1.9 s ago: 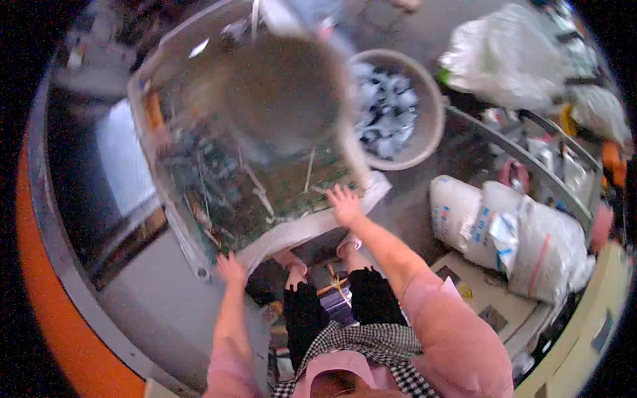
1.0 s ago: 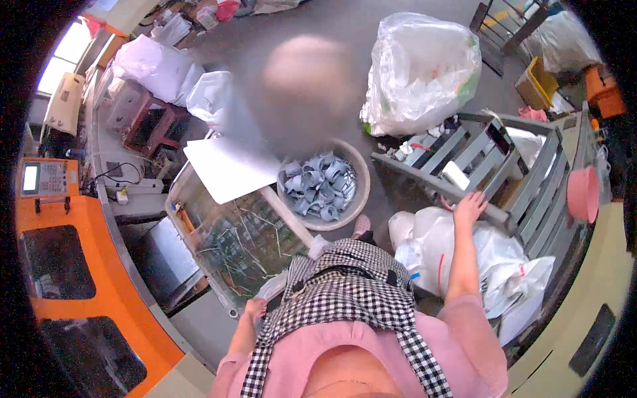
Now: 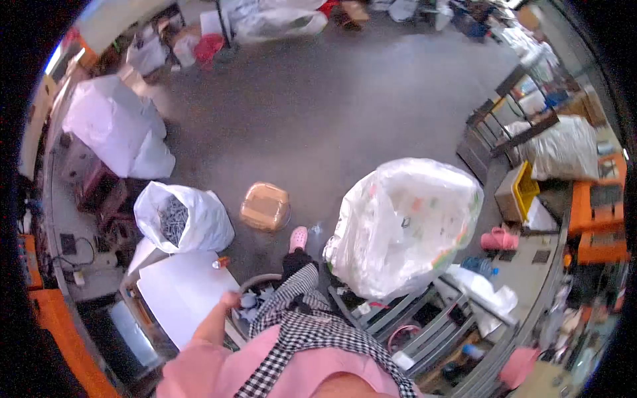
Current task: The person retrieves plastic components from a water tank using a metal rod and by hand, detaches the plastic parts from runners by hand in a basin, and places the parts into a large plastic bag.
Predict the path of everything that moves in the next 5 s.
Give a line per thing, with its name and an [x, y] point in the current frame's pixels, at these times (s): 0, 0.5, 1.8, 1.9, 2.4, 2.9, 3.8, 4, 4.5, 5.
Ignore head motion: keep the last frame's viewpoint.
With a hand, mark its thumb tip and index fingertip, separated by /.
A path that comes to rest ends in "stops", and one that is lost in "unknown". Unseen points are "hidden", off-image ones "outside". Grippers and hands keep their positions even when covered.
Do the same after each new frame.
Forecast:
gray plastic clamp ring: hidden hidden hidden hidden hidden hidden hidden hidden [181, 279] [165, 283]
left hand: [244, 297]/[240, 297] [226, 203]/[228, 206] [154, 186]/[158, 188] [162, 186]/[166, 189] [178, 195]/[180, 194] [124, 228]/[127, 232] [168, 264]/[171, 269] [170, 264]/[174, 270] [170, 268]/[173, 275] [157, 271]/[161, 277]
right hand: [403, 363]/[411, 363] [409, 205]/[412, 209] [182, 90]/[184, 90] [170, 98]/[171, 98] [103, 176]/[104, 177] [107, 220]/[109, 222] [180, 282]/[184, 290] [194, 282]/[198, 288] [178, 280]/[182, 285] [162, 285]/[164, 282]

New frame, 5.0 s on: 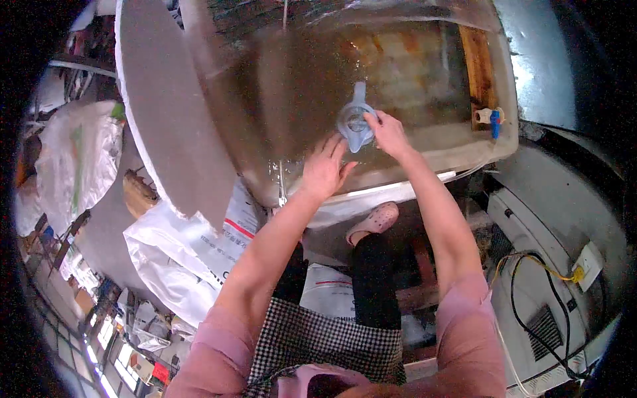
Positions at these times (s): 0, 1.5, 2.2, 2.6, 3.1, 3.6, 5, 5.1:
long metal rod: [283, 109] [314, 145] [359, 80] [327, 83] [300, 129] [269, 138] [260, 175] [260, 175]
gray plastic clamp ring: [356, 119] [377, 114] [399, 106] [400, 106] [392, 101] [373, 92] hidden hidden
gray plastic clamp ring: hidden hidden hidden hidden hidden hidden [315, 90] [328, 108]
left hand: [352, 164]/[346, 143] [275, 272]/[273, 273] [329, 132]/[322, 138] [310, 117]/[303, 119] [291, 171]/[287, 174] [267, 169]/[267, 171] [271, 245]/[264, 244] [275, 234]/[267, 235]
right hand: [366, 116]/[370, 121] [382, 110]/[402, 105] [399, 106]/[420, 108] [398, 108]/[418, 107] [388, 107]/[409, 103] [371, 101]/[391, 98] [312, 100]/[330, 84] [325, 114]/[343, 97]

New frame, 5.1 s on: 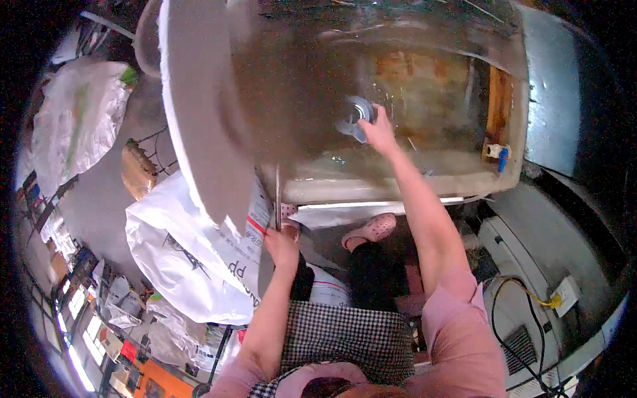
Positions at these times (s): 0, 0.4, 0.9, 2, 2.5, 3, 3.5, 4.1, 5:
long metal rod: [278, 169] [295, 167] [295, 167] [295, 167] [295, 167] [295, 167] [289, 147] [418, 177] [430, 110]
gray plastic clamp ring: [357, 116] [380, 146] [389, 146] [381, 100] [381, 100] [381, 100] [381, 100] hidden hidden
thin gray plastic runner: hidden hidden hidden [337, 189] [271, 264] [175, 274] hidden hidden hidden
left hand: [286, 231]/[278, 230] [379, 181]/[378, 152] [382, 176]/[382, 155] [338, 224]/[326, 200] [272, 276]/[277, 250] [184, 276]/[183, 266] [202, 278]/[193, 266] [221, 316]/[216, 308] [250, 313]/[248, 305]
right hand: [357, 122]/[375, 109] [377, 155]/[389, 144] [380, 161]/[399, 145] [347, 223]/[334, 207] [370, 133]/[383, 128] [348, 64]/[352, 55] [285, 172]/[295, 173] [455, 277]/[462, 259] [450, 204]/[453, 190]

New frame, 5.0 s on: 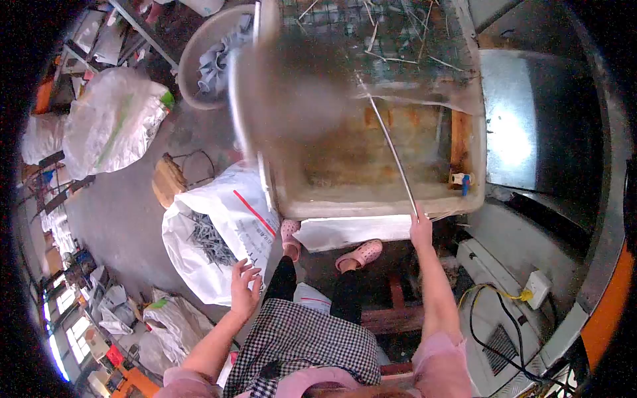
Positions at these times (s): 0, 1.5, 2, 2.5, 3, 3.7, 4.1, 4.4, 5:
long metal rod: [392, 147] [380, 120] [383, 113] [393, 136] [403, 145] [429, 164] [424, 129] [420, 122] [439, 220]
left hand: [258, 278]/[258, 271] [260, 270]/[261, 263] [266, 268]/[267, 260] [273, 269]/[275, 261] [274, 270]/[275, 262] [287, 276]/[288, 268] [281, 272]/[282, 266] [285, 269]/[286, 262] [277, 291]/[280, 284]
right hand: [412, 215]/[416, 206] [402, 175]/[407, 166] [396, 165]/[400, 158] [401, 199]/[406, 191] [409, 210]/[413, 204] [423, 233]/[428, 225] [423, 180]/[427, 175] [418, 163]/[422, 160] [427, 314]/[434, 305]

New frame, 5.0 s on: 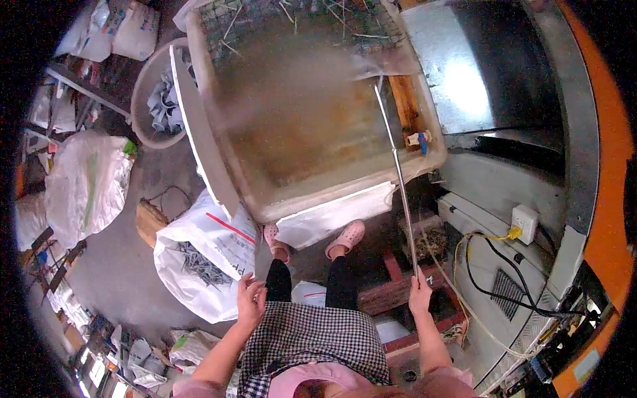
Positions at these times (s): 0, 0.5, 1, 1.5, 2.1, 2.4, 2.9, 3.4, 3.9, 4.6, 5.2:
long metal rod: [401, 184] [370, 142] [339, 104] [389, 159] [470, 220] [419, 232] [314, 238] [274, 223] [257, 183] [264, 174] [264, 174]
gray plastic clamp ring: hidden hidden hidden hidden [392, 136] [392, 136] [392, 136] [392, 136] [356, 135] [322, 162] [323, 162]
left hand: [263, 291]/[263, 284] [259, 285]/[258, 278] [257, 281]/[257, 274] [266, 295]/[265, 288] [280, 319]/[279, 312] [290, 320]/[288, 313] [322, 268]/[313, 264] [272, 321]/[266, 317] [271, 233]/[263, 230] [322, 181]/[320, 163] [322, 177]/[319, 161]
right hand: [415, 278]/[420, 267] [383, 203]/[386, 195] [358, 146]/[361, 141] [419, 236]/[423, 223] [474, 281]/[479, 269] [441, 299]/[445, 285] [329, 304]/[332, 295] [352, 202]/[358, 193] [362, 138]/[375, 127] [323, 160]/[326, 158] [321, 162]/[332, 156]

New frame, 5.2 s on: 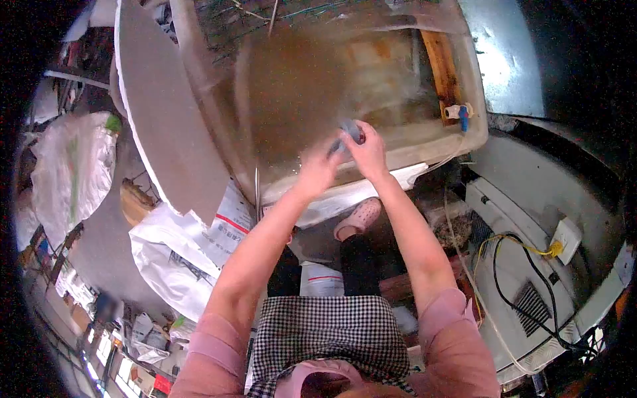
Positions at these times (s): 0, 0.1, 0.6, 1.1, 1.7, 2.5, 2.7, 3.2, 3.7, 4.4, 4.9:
long metal rod: [258, 149] [258, 149] [258, 149] [250, 154] [363, 178] [394, 203] [390, 188] [348, 143] [332, 88] [261, 161] [225, 187]
gray plastic clamp ring: [346, 136] [343, 138] [303, 74] [303, 74] [303, 74] hidden hidden hidden hidden hidden hidden
left hand: [341, 155]/[338, 133] [336, 151]/[338, 132] [300, 176]/[298, 163] [194, 285]/[182, 275] [220, 329]/[208, 317] [244, 340]/[234, 331] [246, 337]/[236, 327] [248, 327]/[239, 316] [236, 329]/[225, 317] [153, 348]/[143, 341] [194, 379]/[189, 374]
right hand: [341, 134]/[354, 125] [339, 131]/[348, 129] [315, 107]/[341, 83] [246, 181]/[260, 176] [425, 273]/[431, 252] [437, 239]/[436, 221] [427, 211]/[424, 194] [376, 183]/[377, 168] [352, 137]/[354, 121] [326, 296]/[337, 278] [335, 327]/[348, 317]

